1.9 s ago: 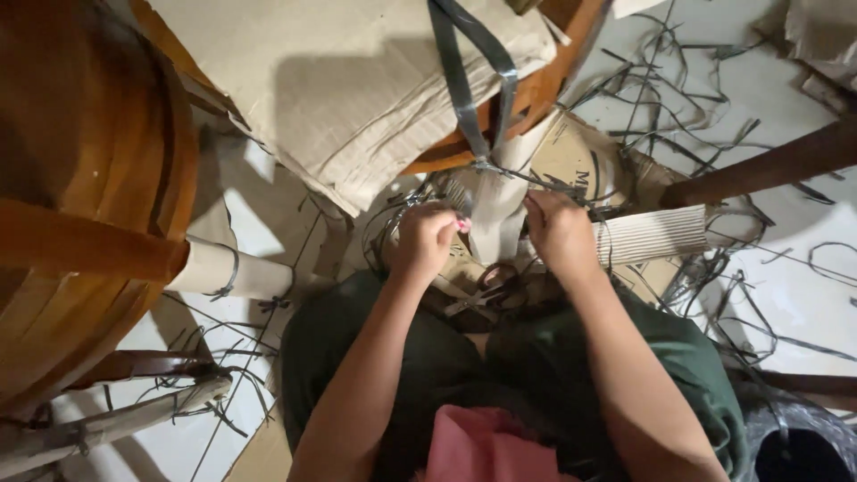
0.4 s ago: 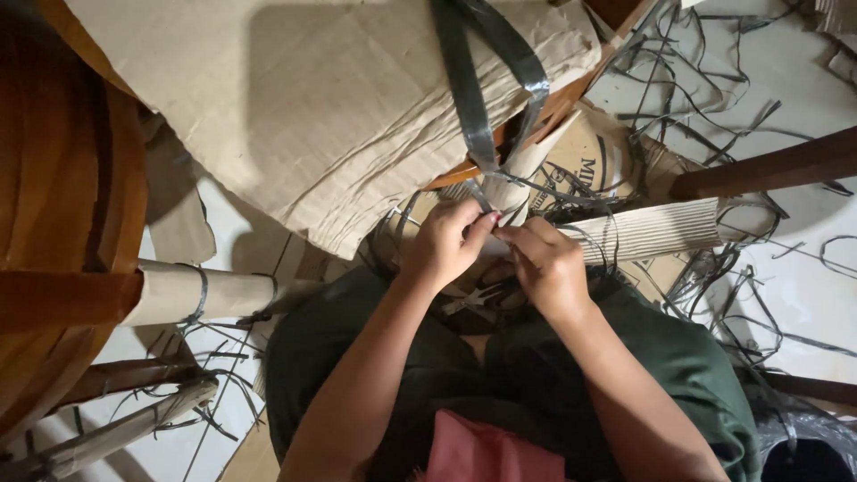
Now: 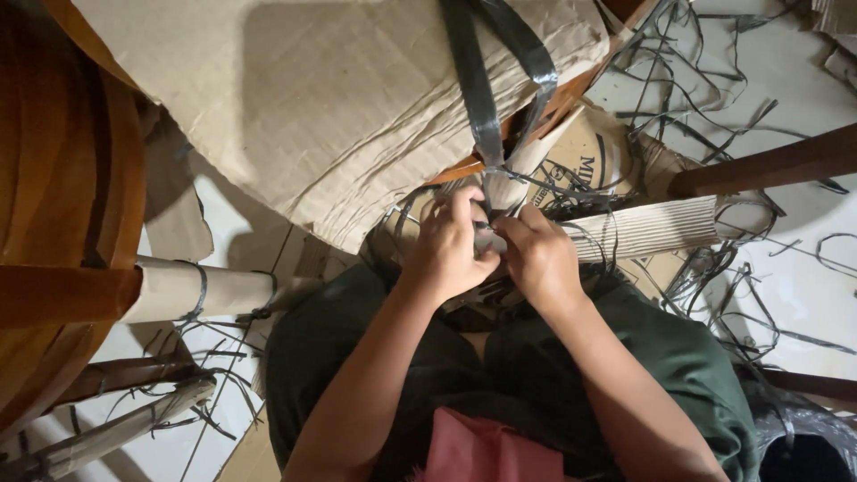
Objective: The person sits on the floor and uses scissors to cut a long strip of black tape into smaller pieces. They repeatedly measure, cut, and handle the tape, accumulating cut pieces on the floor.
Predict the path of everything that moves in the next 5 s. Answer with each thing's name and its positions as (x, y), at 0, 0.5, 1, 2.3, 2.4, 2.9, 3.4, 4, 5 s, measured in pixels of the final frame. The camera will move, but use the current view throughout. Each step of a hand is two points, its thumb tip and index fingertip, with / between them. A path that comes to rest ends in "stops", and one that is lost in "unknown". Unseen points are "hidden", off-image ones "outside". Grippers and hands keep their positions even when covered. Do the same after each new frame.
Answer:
black plastic strip: (487, 224) (498, 226) (490, 227) (492, 209) (494, 209) (517, 211) (507, 218) (498, 213) (493, 210)
left hand: (487, 251)/(481, 197) (505, 226)/(503, 229) (459, 218)/(469, 217) (476, 204)/(468, 191) (478, 204)/(479, 198) (512, 210)/(501, 203) (502, 214)/(506, 216) (488, 204)/(488, 208) (489, 225)/(471, 195)
right hand: (506, 230)/(496, 227) (504, 227)/(497, 232) (515, 235)/(515, 232) (508, 212)/(518, 229) (509, 215)/(517, 229) (527, 240)/(534, 247) (504, 227)/(503, 207) (508, 217)/(502, 219) (507, 218)/(495, 213)

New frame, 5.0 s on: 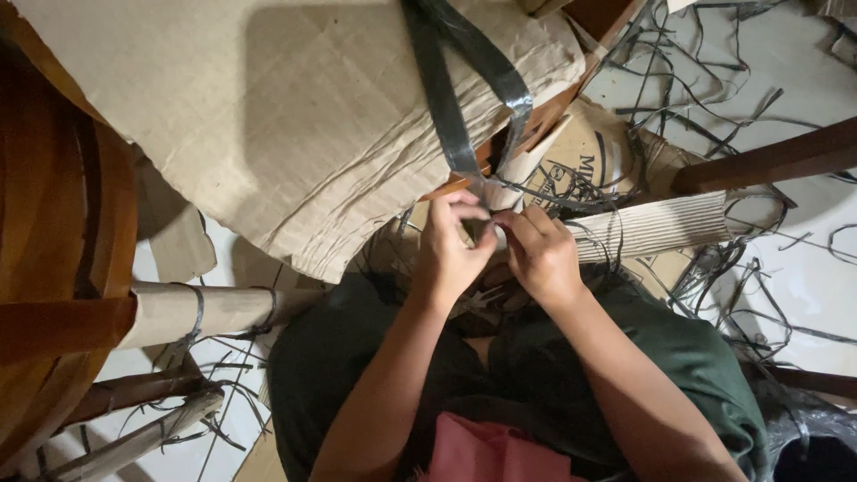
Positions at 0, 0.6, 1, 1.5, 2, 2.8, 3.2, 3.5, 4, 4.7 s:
black plastic strip: (491, 217) (489, 220) (490, 219) (489, 224) (490, 222) (510, 230) (502, 211) stops
left hand: (489, 231)/(468, 202) (486, 224)/(466, 196) (489, 227)/(464, 198) (484, 236)/(451, 208) (477, 231)/(456, 224) (444, 215)/(425, 232) (420, 233)/(412, 242) (424, 237)/(419, 242) (431, 245)/(431, 251) (461, 241)/(454, 252)
right hand: (506, 224)/(494, 219) (491, 226)/(492, 223) (493, 230)/(494, 223) (494, 229)/(498, 218) (502, 224)/(504, 225) (529, 256)/(522, 259) (436, 273)/(436, 281) (410, 272)/(418, 275) (426, 283)/(431, 277) (528, 263)/(515, 251)

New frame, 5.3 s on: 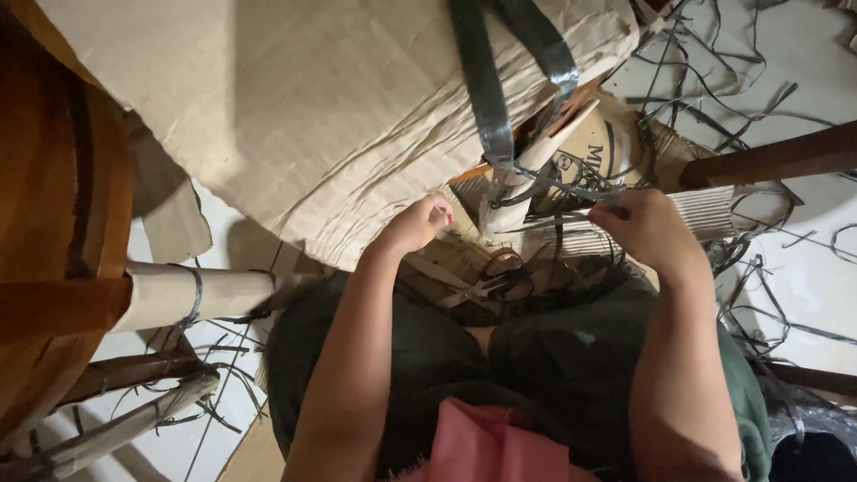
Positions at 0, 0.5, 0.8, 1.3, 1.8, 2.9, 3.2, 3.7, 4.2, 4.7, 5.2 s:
black plastic strip: (542, 222) (572, 180) (535, 180) (522, 204) (507, 236) (525, 239) (521, 237) (509, 234) stops
left hand: (447, 227)/(449, 215) (458, 182)/(449, 178) (483, 200)/(475, 187) (462, 215)/(467, 211) (491, 241)/(489, 248) (508, 237)/(517, 238) (505, 239)/(517, 238) (505, 238)/(504, 236) (499, 241)/(501, 243) (497, 242)/(500, 241) (499, 236)/(494, 234)
right hand: (590, 218)/(595, 214) (637, 168)/(636, 163) (546, 171)/(547, 167) (539, 190)/(539, 188) (531, 231)/(526, 231) (525, 250)/(532, 230) (527, 241)/(527, 236) (517, 237)/(514, 232) (510, 235)/(510, 226) (500, 235)/(505, 233) (508, 227)/(504, 234)

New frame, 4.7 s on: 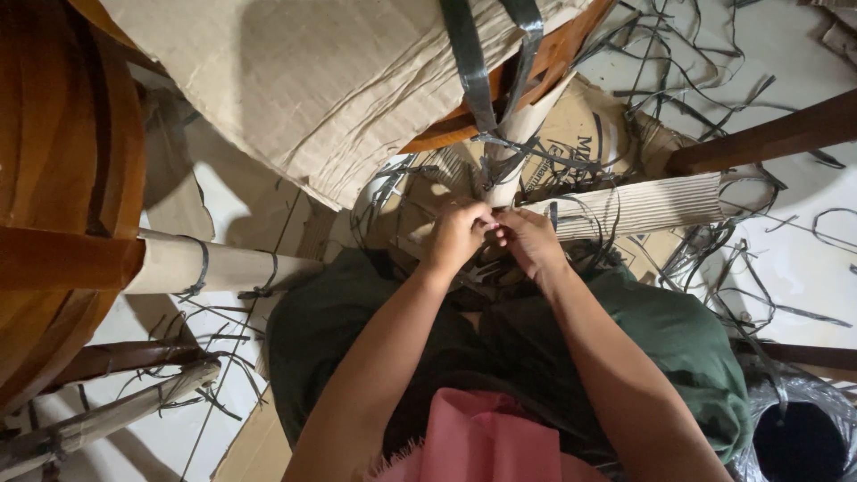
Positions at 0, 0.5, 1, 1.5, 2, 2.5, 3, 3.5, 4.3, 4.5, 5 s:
left hand: (488, 226)/(491, 223) (490, 219)/(485, 217) (472, 202)/(470, 200) (475, 205)/(474, 199) (478, 191)/(473, 190) (491, 226)/(494, 216) (489, 210)/(485, 207) (496, 215)/(494, 207) stops
right hand: (491, 218)/(496, 217) (499, 211)/(494, 218) (523, 211)/(514, 216) (495, 229)/(481, 232) (515, 224)/(506, 224) (509, 220)/(502, 221) (502, 222)/(499, 223) (521, 211)/(511, 210) (499, 237)/(492, 238) (497, 239)/(493, 237) (508, 219)/(504, 207)

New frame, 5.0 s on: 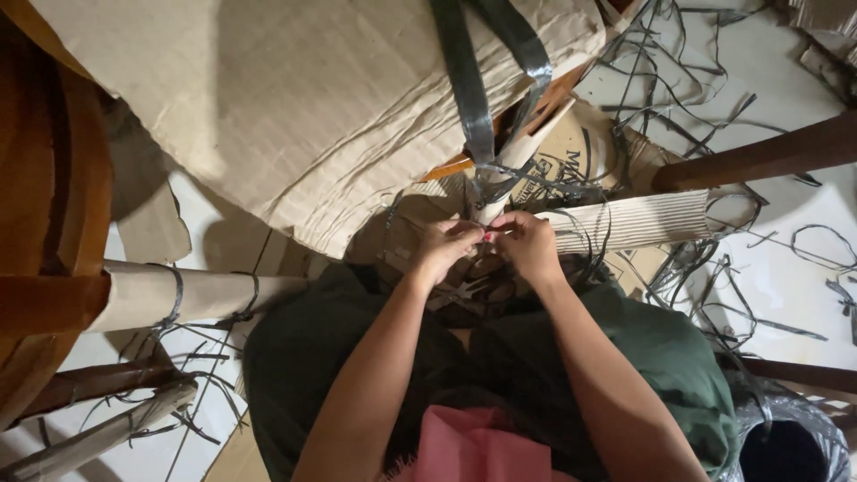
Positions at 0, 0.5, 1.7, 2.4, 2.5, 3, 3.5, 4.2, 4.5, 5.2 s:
black plastic strip: hidden hidden hidden hidden (409, 223) (470, 233) (488, 237) (550, 172) (512, 188) (484, 231)
left hand: (487, 232)/(480, 228) (483, 228)/(478, 228) (482, 228)/(476, 221) (392, 217)/(380, 220) (397, 214)/(397, 216) (475, 276)/(476, 268) (475, 229)/(486, 228) (454, 201)/(441, 209) (456, 198)/(454, 206) (452, 255)/(450, 258)
right hand: (498, 236)/(494, 223) (493, 243)/(492, 233) (490, 240)/(483, 232) (473, 284)/(477, 274) (468, 282)/(474, 272) (468, 256)/(469, 269) (505, 244)/(501, 246) (590, 164)/(585, 160) (526, 167)/(517, 172) (514, 211)/(513, 205)

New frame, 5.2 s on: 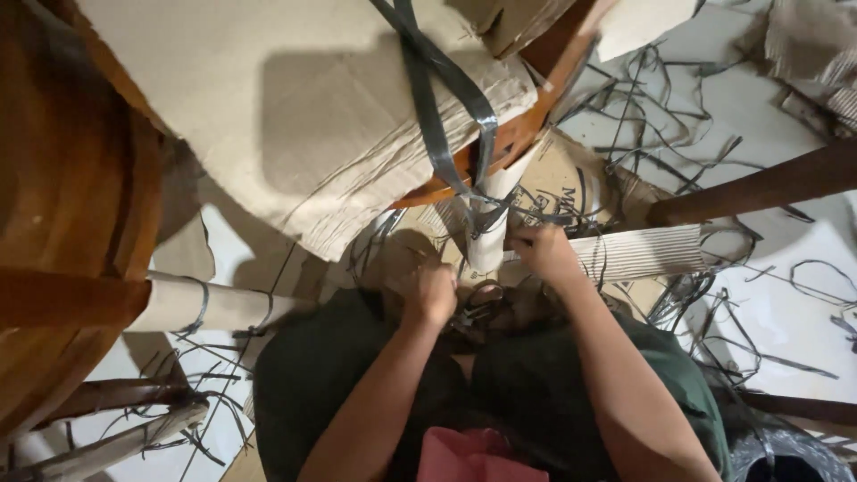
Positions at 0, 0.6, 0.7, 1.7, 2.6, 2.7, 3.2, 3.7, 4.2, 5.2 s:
black plastic strip: (485, 262) (486, 280) (484, 283) (480, 259) (475, 264) (476, 258) (487, 252) (492, 251) (501, 257) (487, 266)
left hand: (454, 285)/(452, 287) (477, 279)/(500, 276) (486, 284)/(498, 280) (477, 262)/(465, 240) (442, 254)/(449, 255) (432, 248)/(436, 252) (444, 247)/(445, 246) (478, 261)/(475, 259) (481, 265)/(482, 259) (486, 261)/(478, 255)
right hand: (513, 244)/(512, 239) (497, 307)/(495, 305) (484, 295)/(487, 295) (494, 283)/(481, 271) (496, 270)/(493, 269) (504, 260)/(503, 259) (515, 240)/(516, 237) (519, 241)/(518, 238) (525, 261)/(527, 258) (500, 273)/(498, 267)

